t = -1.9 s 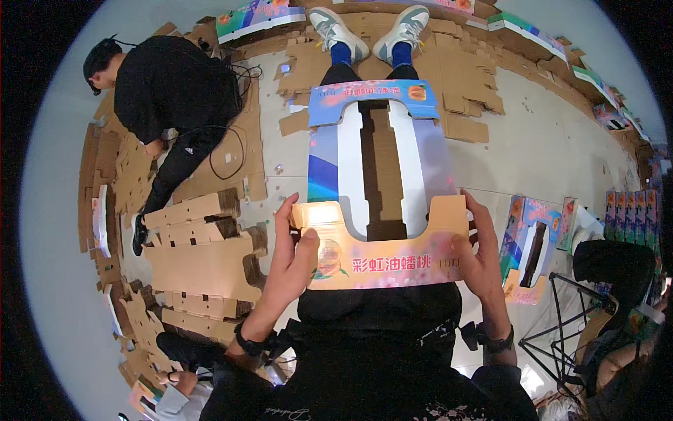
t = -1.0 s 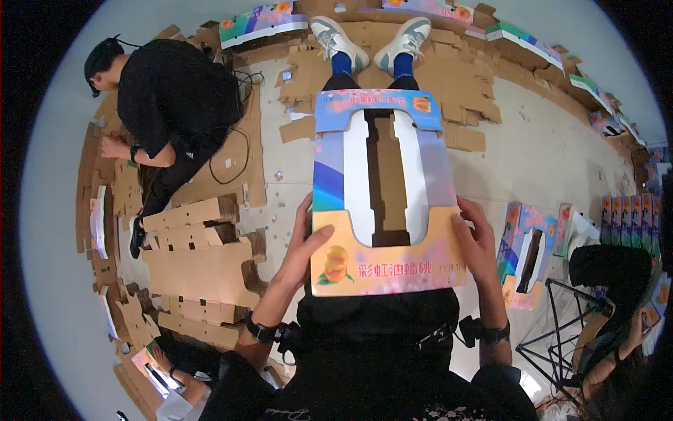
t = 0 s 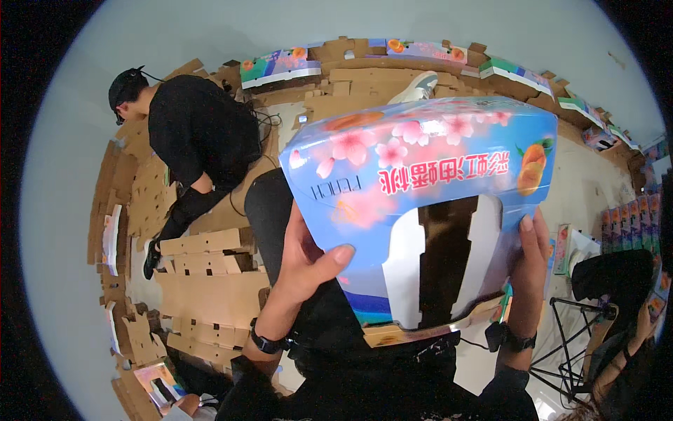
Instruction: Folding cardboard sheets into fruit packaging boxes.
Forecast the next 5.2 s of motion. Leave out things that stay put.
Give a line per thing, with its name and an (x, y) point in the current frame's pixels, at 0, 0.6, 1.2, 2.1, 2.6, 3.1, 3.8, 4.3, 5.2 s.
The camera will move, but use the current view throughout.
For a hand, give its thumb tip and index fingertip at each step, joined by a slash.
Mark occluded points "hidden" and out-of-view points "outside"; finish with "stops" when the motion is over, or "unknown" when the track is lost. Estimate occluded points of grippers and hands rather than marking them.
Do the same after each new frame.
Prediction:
colorful peach packaging box: (421, 216) (444, 142) (548, 256) (538, 263) stops
peach box cardboard sheet: (352, 95) (352, 95) (352, 95) (352, 95) (352, 95) (374, 40) (372, 122) (390, 134) (402, 164)
left hand: (350, 250)/(323, 187) (430, 255)/(380, 198) (389, 235)/(396, 219) (382, 202)/(386, 188) (399, 201)/(401, 185) (401, 203)/(404, 193) (446, 161)/(426, 115) (374, 289)/(379, 243) (364, 306)/(372, 276)
right hand: (521, 212)/(517, 189) (444, 277)/(508, 198) (540, 262)/(564, 253) (487, 213)/(500, 205) (466, 195)/(474, 195) (463, 170)/(465, 178) (358, 217)/(348, 218) (509, 265)/(506, 255) (550, 284)/(536, 269)

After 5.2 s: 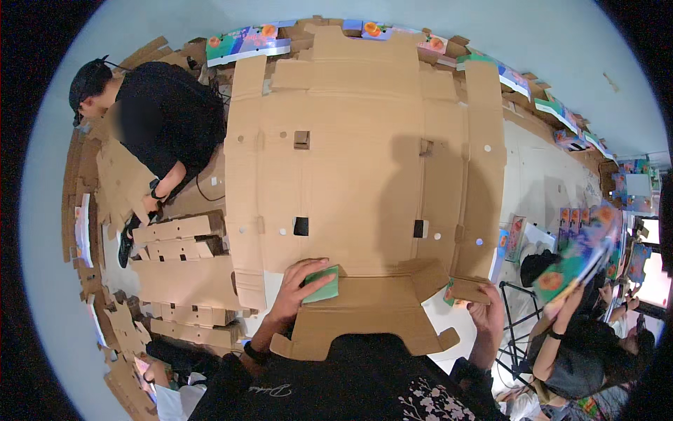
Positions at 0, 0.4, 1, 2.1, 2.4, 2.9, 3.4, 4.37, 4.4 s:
peach box cardboard sheet: (361, 189) (355, 192) (352, 182) (374, 202) (378, 200) (375, 196) (378, 196) (346, 175) (346, 183)
left hand: (326, 299)/(332, 275) (322, 296)/(321, 261) (219, 288)/(224, 256) (292, 317)/(330, 289) (322, 312)/(303, 263) (314, 280)/(287, 241) (297, 269)/(301, 240) (295, 254)/(259, 215) (283, 251)/(242, 217)
right hand: (487, 291)/(476, 274) (437, 305)/(460, 259) (410, 293)/(446, 245) (414, 325)/(395, 300) (450, 291)/(443, 269) (427, 253)/(422, 240) (428, 277)/(432, 253) (442, 279)/(471, 221) (441, 284)/(470, 227)

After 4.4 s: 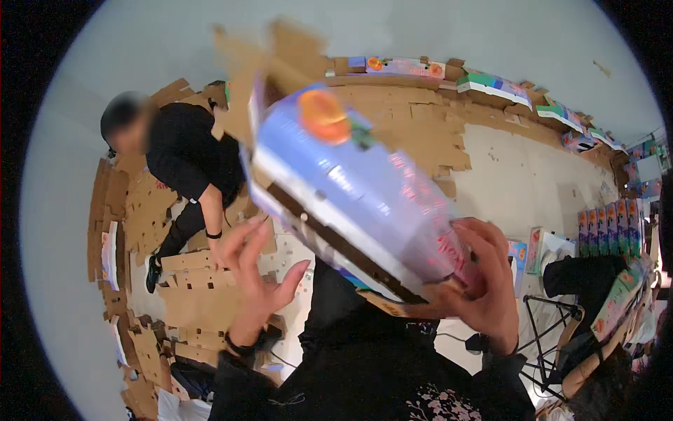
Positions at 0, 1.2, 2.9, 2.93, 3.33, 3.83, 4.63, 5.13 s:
peach box cardboard sheet: (352, 200) (340, 163) (384, 197) (385, 198) (383, 204) (379, 221) (370, 217) (373, 212)
left hand: (304, 261)/(269, 228) (234, 195)/(250, 178) (340, 240)/(321, 206) (336, 247)/(314, 215) (328, 282)/(300, 261) (325, 292)/(329, 263) (336, 307)/(288, 259) (319, 288)/(306, 251)
right hand: (446, 286)/(462, 228) (471, 181)/(453, 151) (428, 233)/(443, 201) (430, 237)/(448, 205) (447, 279)/(454, 268) (437, 302)/(442, 271) (414, 308)/(421, 293) (426, 286)/(429, 268)

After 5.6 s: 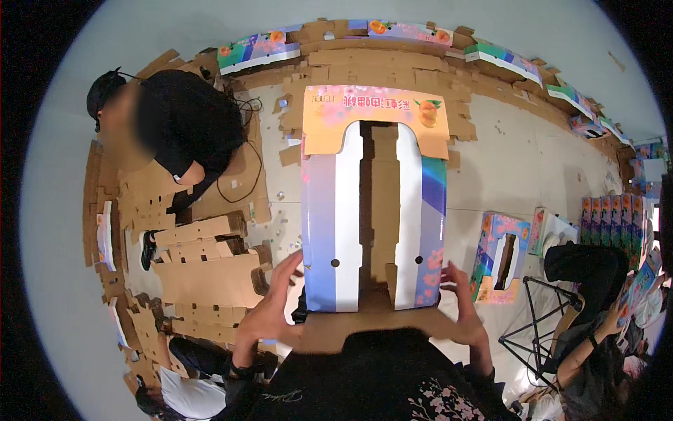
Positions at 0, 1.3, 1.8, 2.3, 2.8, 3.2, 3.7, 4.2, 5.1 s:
peach box cardboard sheet: (375, 210) (378, 189) (445, 170) (495, 226) (498, 200) stops
peach box cardboard sheet: (299, 109) (299, 109) (299, 109) (299, 109) (299, 109) (373, 125) (369, 103) (348, 161) (374, 182)
left hand: (307, 319)/(300, 256) (337, 271)/(324, 230) (362, 273)/(369, 257) (337, 236)/(341, 233) (330, 240)/(337, 236) (332, 243)/(338, 241) (348, 235)/(355, 226) (396, 186)/(394, 149) (316, 263)/(313, 240)
right hand: (429, 319)/(451, 262) (453, 239)/(472, 223) (448, 259)/(485, 226) (482, 238)/(501, 228) (441, 174)/(452, 173) (441, 168)/(443, 171) (460, 134)/(455, 140) (311, 261)/(311, 266) (459, 265)/(470, 253)

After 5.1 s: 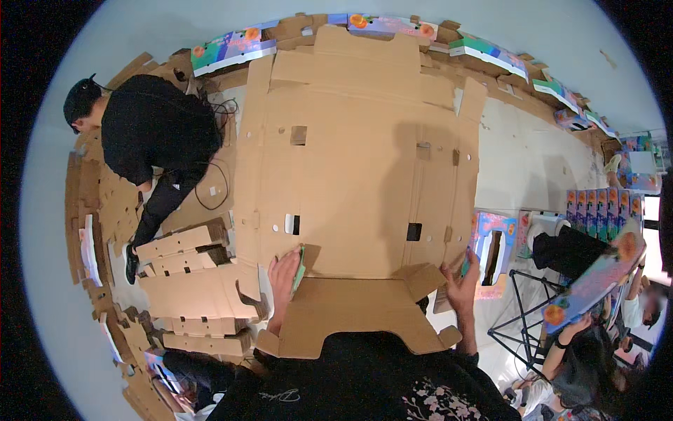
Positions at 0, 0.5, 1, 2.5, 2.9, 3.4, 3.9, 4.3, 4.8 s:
peach box cardboard sheet: (357, 189) (359, 191) (342, 195) (369, 224) (373, 218) (374, 213) stops
left hand: (302, 276)/(297, 253) (320, 300)/(320, 273) (282, 286)/(254, 250) (317, 327)/(345, 300) (303, 347)/(341, 309) (292, 305)/(286, 280) (306, 274)/(296, 246) (290, 295)/(291, 265) (299, 272)/(290, 241)
right hand: (447, 269)/(458, 256) (483, 299)/(477, 269) (402, 322)/(446, 248) (418, 317)/(400, 299) (426, 329)/(404, 301) (429, 296)/(451, 270) (436, 294)/(442, 264) (434, 286)/(439, 260) (428, 270)/(434, 247)

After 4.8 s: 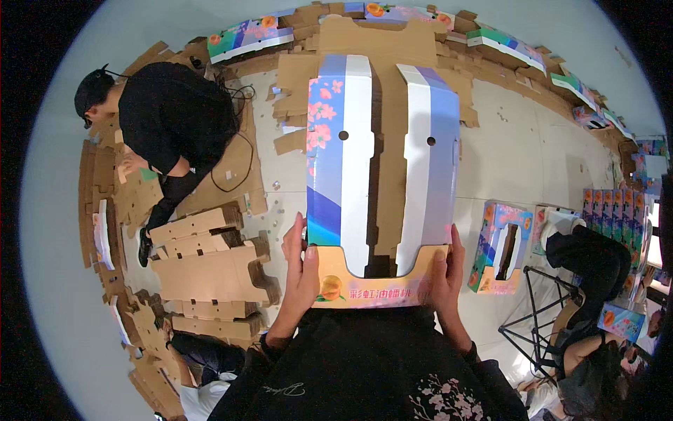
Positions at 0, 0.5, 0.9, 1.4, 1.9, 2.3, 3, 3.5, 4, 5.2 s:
peach box cardboard sheet: (385, 189) (349, 171) (340, 214) (362, 116) (378, 121) (379, 156) (383, 166) (384, 157) (384, 158) (392, 172)
left hand: (311, 251)/(303, 219) (279, 243)/(236, 201) (250, 226)/(225, 180) (186, 161)/(201, 131) (279, 161)/(301, 136) (327, 211)/(341, 202) (321, 281)/(316, 254) (326, 258)/(301, 230) (316, 252)/(303, 207) (315, 232)/(305, 196)
right hand: (443, 255)/(450, 233) (449, 261)/(463, 206) (458, 296)/(452, 244) (473, 228)/(537, 171) (449, 199)/(482, 152) (440, 233)/(466, 200) (419, 281)/(439, 254) (418, 262)/(438, 255) (438, 257)/(443, 248) (432, 263)/(445, 240)

